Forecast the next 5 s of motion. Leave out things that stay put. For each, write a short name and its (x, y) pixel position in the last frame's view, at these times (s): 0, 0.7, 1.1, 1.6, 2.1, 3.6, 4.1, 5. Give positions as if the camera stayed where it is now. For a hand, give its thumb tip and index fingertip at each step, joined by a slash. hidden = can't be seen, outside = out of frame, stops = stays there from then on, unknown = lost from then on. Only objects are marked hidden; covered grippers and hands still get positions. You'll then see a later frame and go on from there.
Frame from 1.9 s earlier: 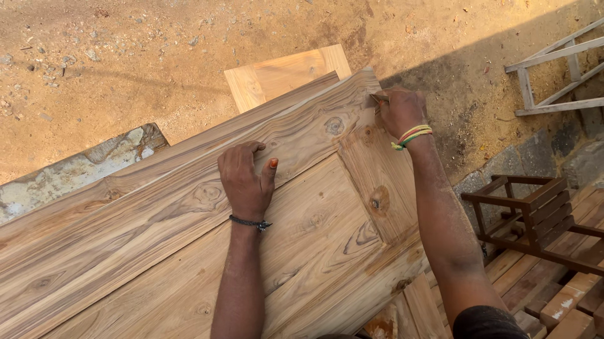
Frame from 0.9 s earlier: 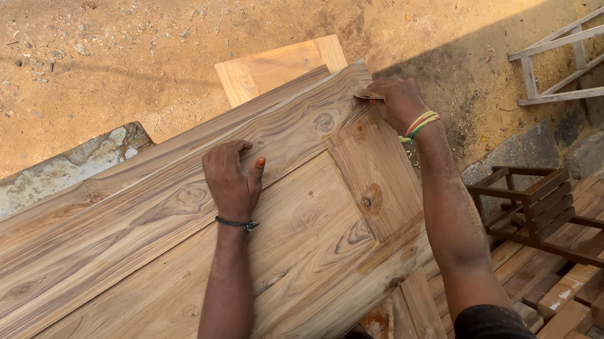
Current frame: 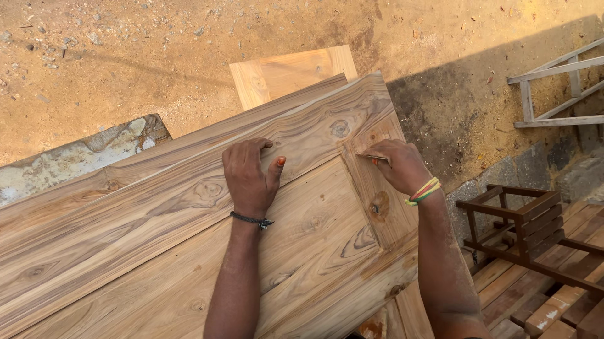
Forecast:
small white putty scraper: (372, 157) (331, 153) (361, 116) (322, 133) (366, 144) (346, 121) (363, 173) (350, 106)
left hand: (285, 156)/(269, 146) (284, 156)/(269, 144) (279, 154)/(266, 144) (279, 155)/(264, 144) (279, 156)/(264, 145) (275, 151)/(262, 141) (272, 152)/(260, 141) (270, 150)/(258, 140)
right hand: (375, 159)/(365, 147) (336, 164)/(330, 140) (364, 122)/(364, 113) (322, 142)/(321, 131) (368, 146)/(357, 133) (361, 127)/(341, 119) (369, 173)/(353, 165) (351, 113)/(343, 103)

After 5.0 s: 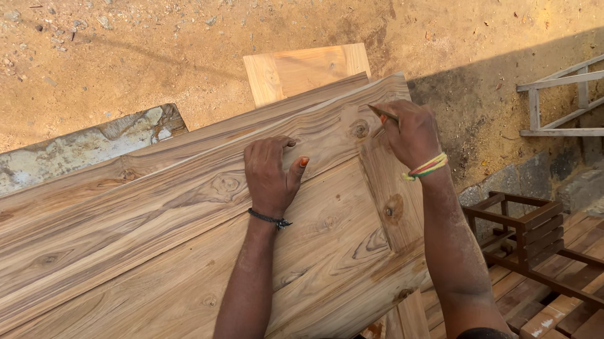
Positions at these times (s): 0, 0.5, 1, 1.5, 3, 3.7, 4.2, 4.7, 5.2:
small white putty scraper: (382, 113) (347, 119) (390, 136) (382, 144) (395, 128) (377, 128) (389, 140) (391, 97) (394, 110)
right hand: (383, 121)/(375, 110) (347, 127)/(346, 114) (391, 139)/(381, 126) (394, 152)/(377, 137) (404, 133)/(389, 121) (380, 134)/(372, 122) (399, 142)/(385, 128) (397, 104)/(386, 94) (401, 113)/(389, 104)

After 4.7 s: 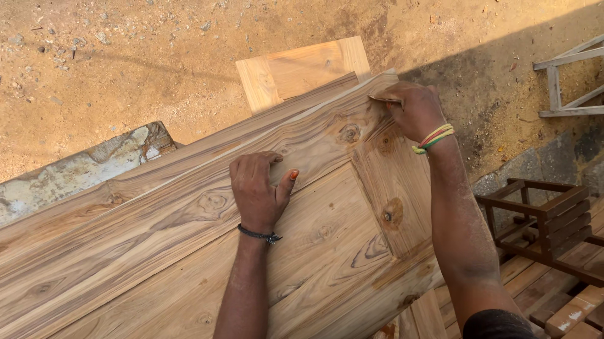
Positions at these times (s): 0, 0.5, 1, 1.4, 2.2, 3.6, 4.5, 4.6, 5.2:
small white putty scraper: (384, 99) (387, 112) (360, 142) (401, 82) (396, 292) outside outside outside outside
left hand: (299, 169)/(278, 161) (299, 171)/(280, 161) (304, 170)/(283, 161) (302, 171)/(281, 160) (308, 173)/(288, 157) outside outside/(302, 338) outside/(305, 338) outside
right hand: (390, 106)/(379, 96) (394, 114)/(382, 106) (372, 148)/(360, 135) (403, 89)/(393, 82) (398, 301)/(391, 284) outside outside outside outside

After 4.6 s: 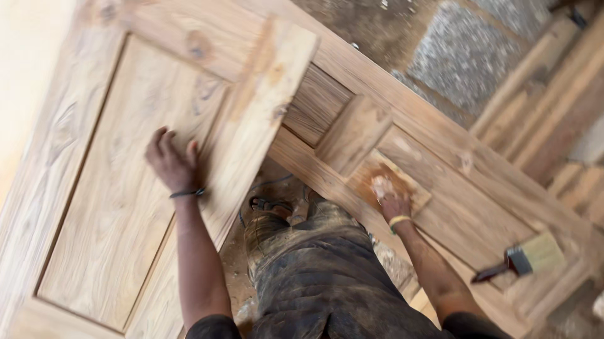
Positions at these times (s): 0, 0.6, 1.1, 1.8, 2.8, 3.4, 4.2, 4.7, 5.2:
small white putty scraper: (379, 192) (342, 167) (216, 120) (150, 75) (154, 48) (149, 54) (149, 42) (151, 63) (157, 46)
left hand: (194, 142)/(172, 134) (106, 228)/(97, 213) (37, 280)/(49, 259) (14, 203)/(32, 192) (44, 132)/(59, 129) (47, 126)/(62, 126) (57, 123)/(69, 127) (58, 125)/(72, 128) (53, 124)/(68, 127)
right hand: (380, 200)/(376, 196) (339, 164)/(342, 154) (220, 125)/(219, 111) (150, 74)/(149, 64) (166, 53)/(147, 49) (160, 57)/(142, 56) (151, 43)/(147, 39) (155, 61)/(149, 61) (165, 45)/(147, 42)

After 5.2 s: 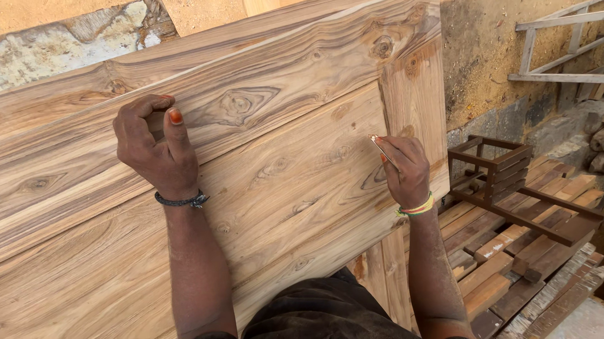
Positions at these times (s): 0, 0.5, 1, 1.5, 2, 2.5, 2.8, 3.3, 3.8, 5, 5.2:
small white putty scraper: (381, 150) (343, 182) (366, 120) (350, 188) (354, 207) (361, 170) (343, 199) (342, 193) (381, 205) (344, 224) (390, 224)
left hand: (173, 108)/(165, 103) (169, 107)/(163, 104) (173, 105)/(166, 105) (169, 96)/(164, 99) (175, 101)/(164, 106) (172, 101)/(163, 106) (179, 102)/(165, 109) (175, 108)/(162, 113) (167, 105)/(156, 111) (174, 97)/(158, 102) (172, 98)/(157, 105)
right hand: (385, 155)/(378, 138) (346, 190)/(339, 170) (371, 127)/(360, 111) (357, 192)/(344, 178) (362, 213)/(349, 193) (366, 183)/(359, 165) (351, 200)/(343, 185) (349, 199)/(339, 184) (381, 204)/(378, 190) (345, 232)/(342, 214) (385, 221)/(383, 209)

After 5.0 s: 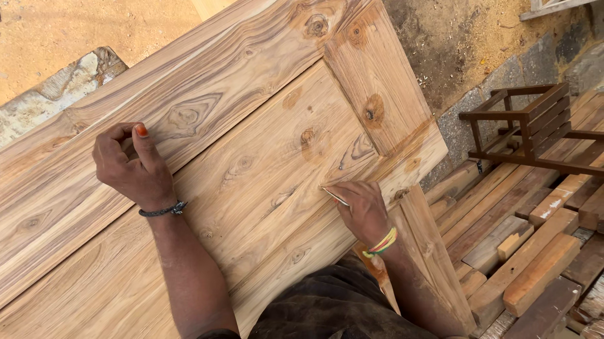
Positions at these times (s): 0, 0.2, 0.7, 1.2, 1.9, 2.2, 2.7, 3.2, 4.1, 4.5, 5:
small white putty scraper: (335, 196) (375, 184) (356, 202) (378, 180) (352, 199) (389, 148) (366, 190) (313, 261) (235, 295) (235, 302) (216, 275)
left hand: (141, 124)/(137, 132) (140, 125)/(137, 135) (146, 124)/(141, 132) (142, 122)/(139, 134) outside outside outside outside outside outside outside
right hand: (339, 203)/(330, 187) (372, 183)/(364, 171) (358, 204)/(351, 190) (381, 185)/(374, 173) (358, 205)/(357, 194) (392, 156)/(390, 144) (369, 197)/(369, 182) (325, 269)/(316, 250) (244, 296)/(228, 291) (246, 306)/(227, 301) (227, 276)/(204, 276)

